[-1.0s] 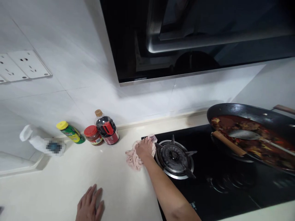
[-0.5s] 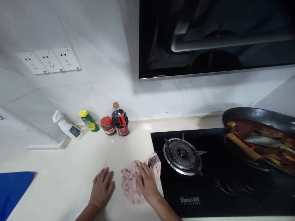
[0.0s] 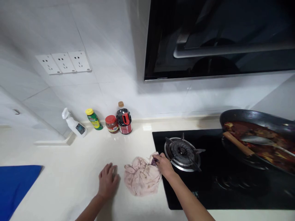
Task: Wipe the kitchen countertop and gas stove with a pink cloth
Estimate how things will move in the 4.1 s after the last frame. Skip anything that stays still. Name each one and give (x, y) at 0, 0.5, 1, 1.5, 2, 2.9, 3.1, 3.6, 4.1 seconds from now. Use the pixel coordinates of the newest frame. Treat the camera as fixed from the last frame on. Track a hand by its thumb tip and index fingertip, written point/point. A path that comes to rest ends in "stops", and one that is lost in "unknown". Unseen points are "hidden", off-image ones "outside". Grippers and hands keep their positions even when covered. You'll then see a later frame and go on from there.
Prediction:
pink cloth: (143, 176) (142, 177) (145, 182) (145, 182) (150, 181) stops
left hand: (117, 174)/(117, 166) (148, 178)/(149, 169) (142, 189)/(145, 186) (159, 173)/(157, 171) (164, 172)/(159, 172) (163, 175)/(163, 173) (163, 175)/(163, 173) (166, 176)/(164, 176) (164, 173)/(163, 173)
right hand: (158, 162)/(153, 158) (160, 166)/(160, 169) (168, 172)/(169, 176) (171, 179)/(171, 183) (175, 175)/(173, 178) (172, 175)/(170, 175) (167, 179)/(169, 182) (165, 176)/(167, 179) (170, 174)/(171, 179)

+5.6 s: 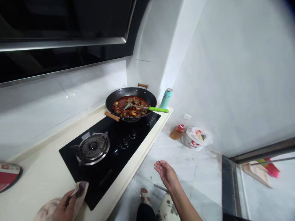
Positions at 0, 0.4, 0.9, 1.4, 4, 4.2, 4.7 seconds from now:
pink cloth: (60, 207) (59, 210) outside outside outside outside outside
left hand: (74, 195)/(76, 192) (77, 195)/(77, 192) (91, 184)/(83, 180) (133, 176)/(135, 175) outside outside outside
right hand: (161, 162)/(161, 163) (165, 154)/(163, 158) (156, 161)/(154, 158) (137, 174)/(131, 164) (150, 169)/(148, 167) outside/(67, 219) outside

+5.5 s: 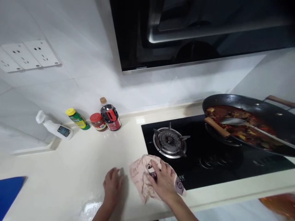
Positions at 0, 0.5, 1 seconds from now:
pink cloth: (152, 177) (173, 176) (170, 177)
right hand: (148, 174)/(152, 162) (168, 176)/(167, 166) (162, 175)/(166, 164)

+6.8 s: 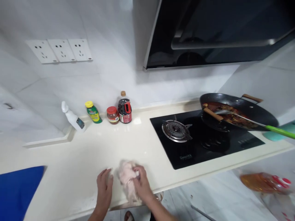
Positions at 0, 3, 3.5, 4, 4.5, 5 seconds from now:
pink cloth: (130, 179) (167, 160) (157, 144) (140, 131) (109, 140) (82, 152)
right hand: (134, 177)/(133, 171) (169, 168)/(167, 160) (152, 141)/(154, 135) (135, 131)/(136, 126) (101, 141)/(101, 134) (71, 159)/(71, 151)

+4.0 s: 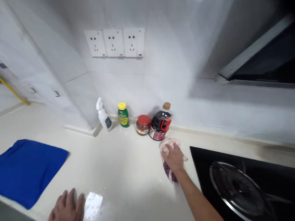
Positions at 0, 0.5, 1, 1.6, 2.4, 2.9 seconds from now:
pink cloth: (171, 157) (130, 151) (101, 152) (101, 211) (118, 183) (105, 166)
left hand: (78, 198)/(72, 192) (77, 202)/(73, 195) (75, 205)/(70, 196) (67, 207)/(66, 197) (72, 206)/(70, 198) (72, 205)/(70, 197)
right hand: (164, 154)/(167, 147) (122, 148)/(124, 140) (90, 155)/(92, 146) outside/(93, 214) (114, 186)/(111, 176) (96, 177)/(98, 166)

